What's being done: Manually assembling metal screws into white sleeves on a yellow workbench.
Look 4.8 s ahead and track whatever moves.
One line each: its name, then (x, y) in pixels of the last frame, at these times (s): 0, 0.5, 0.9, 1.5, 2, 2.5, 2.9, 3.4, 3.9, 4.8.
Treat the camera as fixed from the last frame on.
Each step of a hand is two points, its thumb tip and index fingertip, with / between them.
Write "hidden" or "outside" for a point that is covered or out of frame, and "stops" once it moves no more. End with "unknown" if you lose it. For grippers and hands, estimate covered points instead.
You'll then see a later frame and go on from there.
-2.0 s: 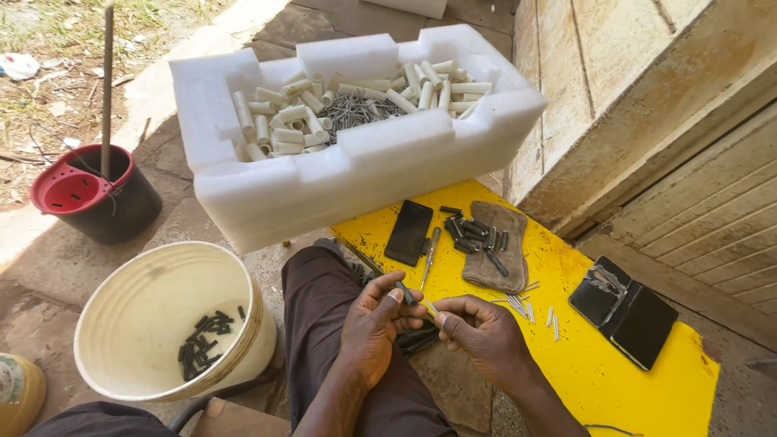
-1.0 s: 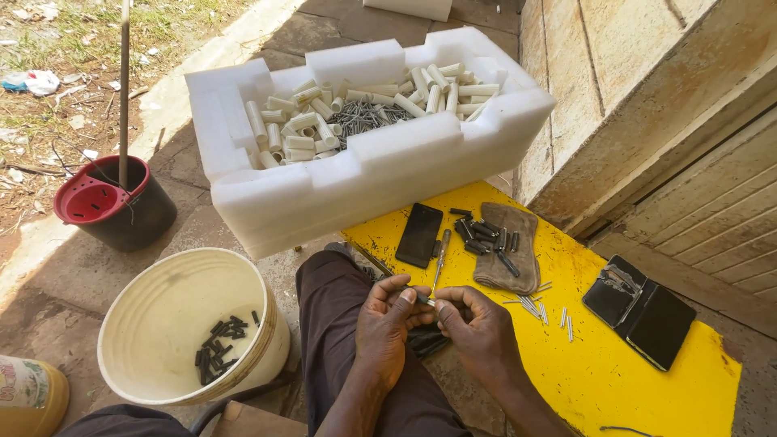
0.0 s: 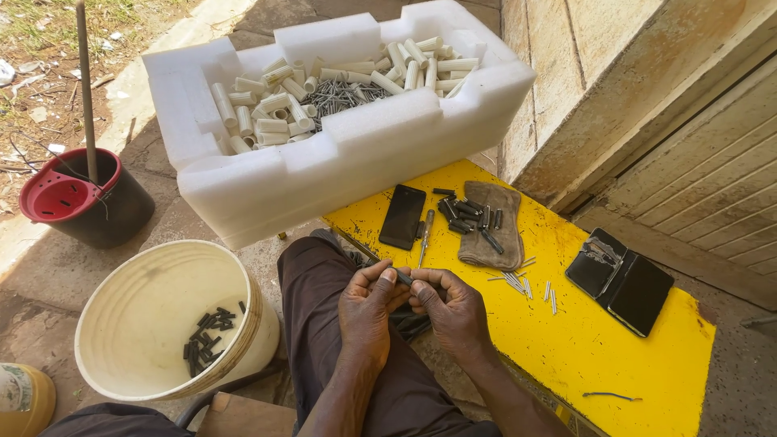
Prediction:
thin silver metal pin: hidden hidden hidden hidden (518, 273) (426, 297) (409, 289) (411, 289) (413, 291) hidden
right hand: (418, 285)/(412, 274) (542, 277)/(540, 273) (519, 285)/(522, 295) (518, 289)/(522, 301) (524, 282)/(522, 272) (434, 301)/(425, 295) (416, 299)/(410, 293) (416, 294)/(412, 299) (417, 295)/(411, 286) (549, 278)/(545, 276)

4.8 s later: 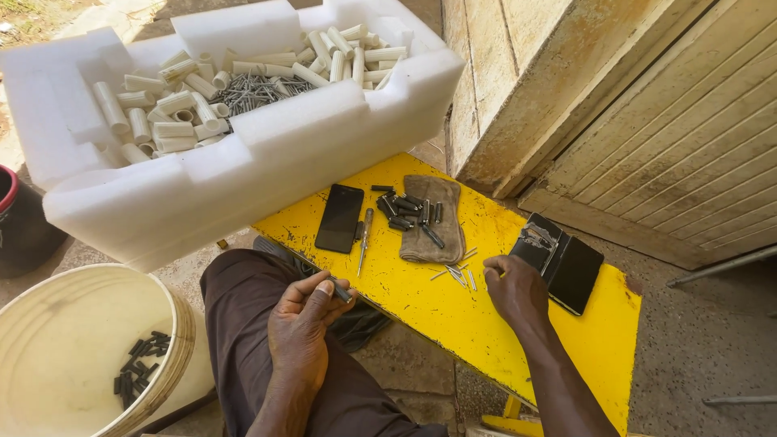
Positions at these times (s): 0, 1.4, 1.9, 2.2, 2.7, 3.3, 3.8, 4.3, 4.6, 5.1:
right hand: (490, 269)/(487, 267) (360, 308)/(351, 303) (366, 304)/(356, 300) (372, 305)/(362, 298) (360, 306)/(356, 299) (365, 305)/(361, 298) (352, 316)/(350, 319) (361, 308)/(359, 303) (366, 306)/(366, 305) (357, 309)/(360, 309)

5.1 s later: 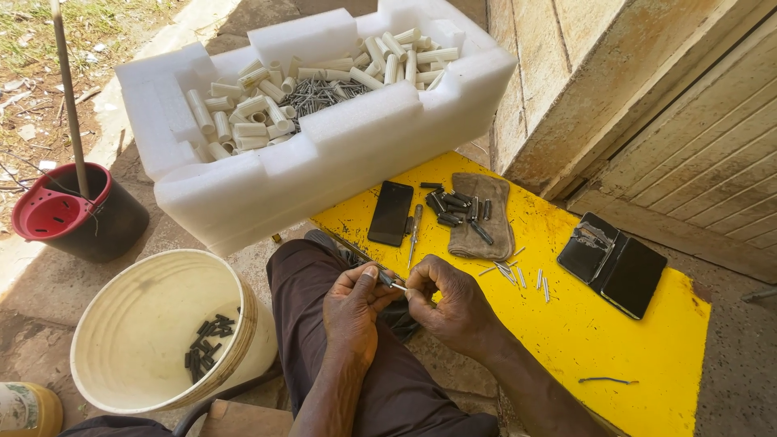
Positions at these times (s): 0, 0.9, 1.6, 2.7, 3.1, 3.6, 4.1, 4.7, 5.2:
right hand: (411, 294)/(414, 294) (409, 297)/(416, 300) (399, 308)/(395, 299) (397, 301)/(396, 299) (393, 297)/(394, 296) (389, 294)/(408, 294) (390, 296)/(392, 290) (390, 294)/(387, 290) (390, 299)/(384, 283)

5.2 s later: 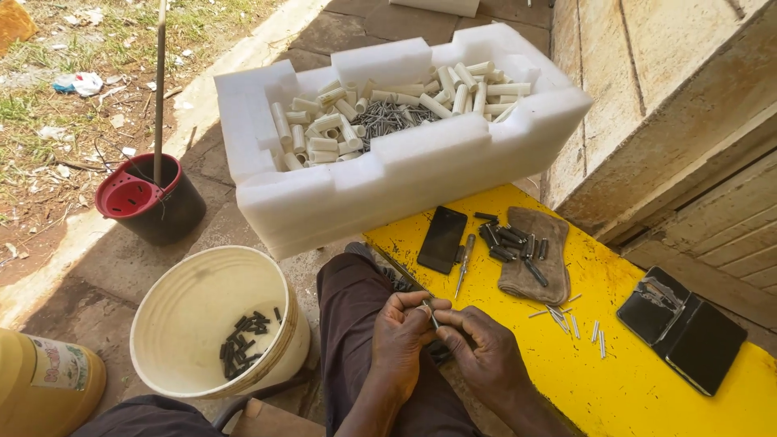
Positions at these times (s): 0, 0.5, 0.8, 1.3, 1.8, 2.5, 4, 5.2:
dark cylindrical sleeve: (427, 308) (427, 307) (429, 307) (437, 310) (437, 304) (437, 307) (460, 322) (543, 267)
left hand: (426, 302)/(424, 295) (425, 302)/(424, 295) (426, 301)/(425, 292) (431, 302)/(433, 291) (434, 305)/(438, 285) (437, 312)/(434, 286) (449, 322)/(453, 306) (453, 320)/(460, 305)
right hand: (439, 330)/(434, 313) (440, 327)/(432, 318) (440, 326)/(436, 310) (441, 328)/(440, 322) (440, 336)/(441, 313) (457, 328)/(452, 315) (459, 332)/(462, 317) (542, 266)/(542, 265)

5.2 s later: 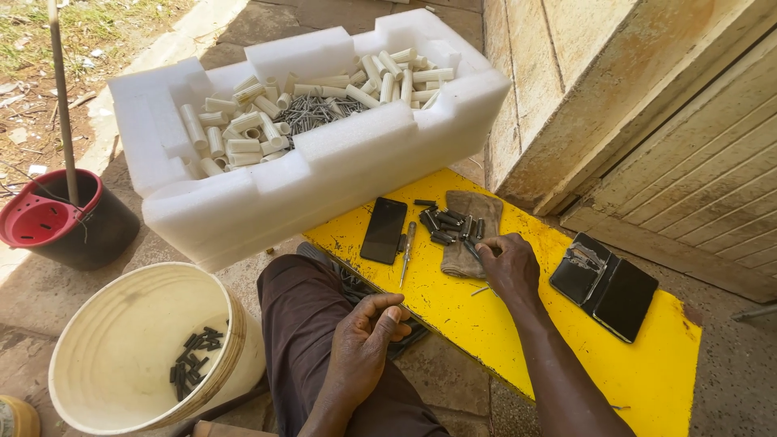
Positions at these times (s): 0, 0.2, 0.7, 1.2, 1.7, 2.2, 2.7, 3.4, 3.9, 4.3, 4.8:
dark cylindrical sleeve: (402, 243) (402, 243) (394, 245) (394, 274) (401, 312) (388, 314) (394, 308) (400, 310) stops
left hand: (394, 313)/(401, 296) (395, 312)/(403, 296) (392, 310)/(403, 297) (378, 303)/(394, 292) (395, 318)/(395, 292) stops
right hand: (481, 247)/(482, 245) (475, 240)/(478, 234) (397, 250)/(393, 224) (398, 287)/(396, 251) (407, 342)/(406, 295) (536, 312)/(542, 327) (547, 310)/(556, 319) (528, 295)/(530, 290) (514, 299)/(519, 295) (521, 296)/(521, 292) (525, 297)/(532, 310)

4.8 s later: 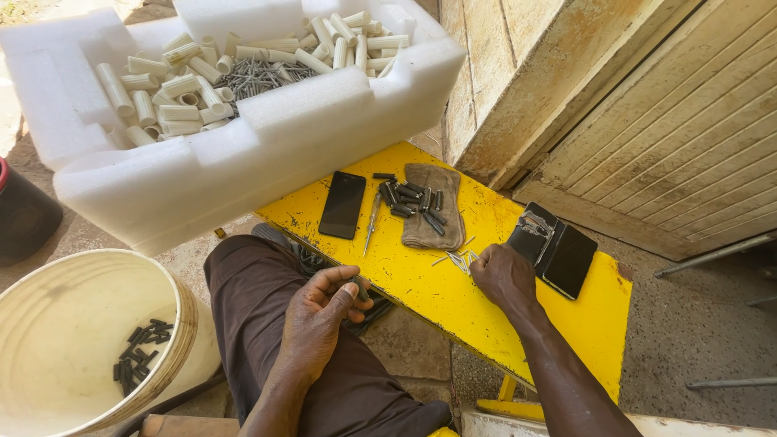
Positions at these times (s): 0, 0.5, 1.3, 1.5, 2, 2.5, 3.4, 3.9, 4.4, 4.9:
dark cylindrical sleeve: (361, 284) (343, 278) (337, 280) (343, 282) (333, 274) (337, 278) stops
thin silver metal pin: (472, 262) (409, 274) (357, 287) (357, 288) (349, 286) stops
thin silver metal pin: hidden hidden hidden hidden hidden hidden hidden (472, 271) (473, 256) (357, 289)
left hand: (352, 288)/(356, 268) (334, 277)/(339, 262) (327, 279)/(333, 261) (332, 282)/(337, 266) (319, 276)/(327, 255) stops
right hand: (480, 264)/(487, 276) (416, 285)/(411, 282) (369, 289)/(358, 283) (365, 287)/(357, 282) (353, 291)/(342, 272) (351, 289)/(346, 276) (466, 276)/(474, 267) (473, 272)/(473, 280) (477, 267)/(479, 266) (367, 293)/(359, 285)

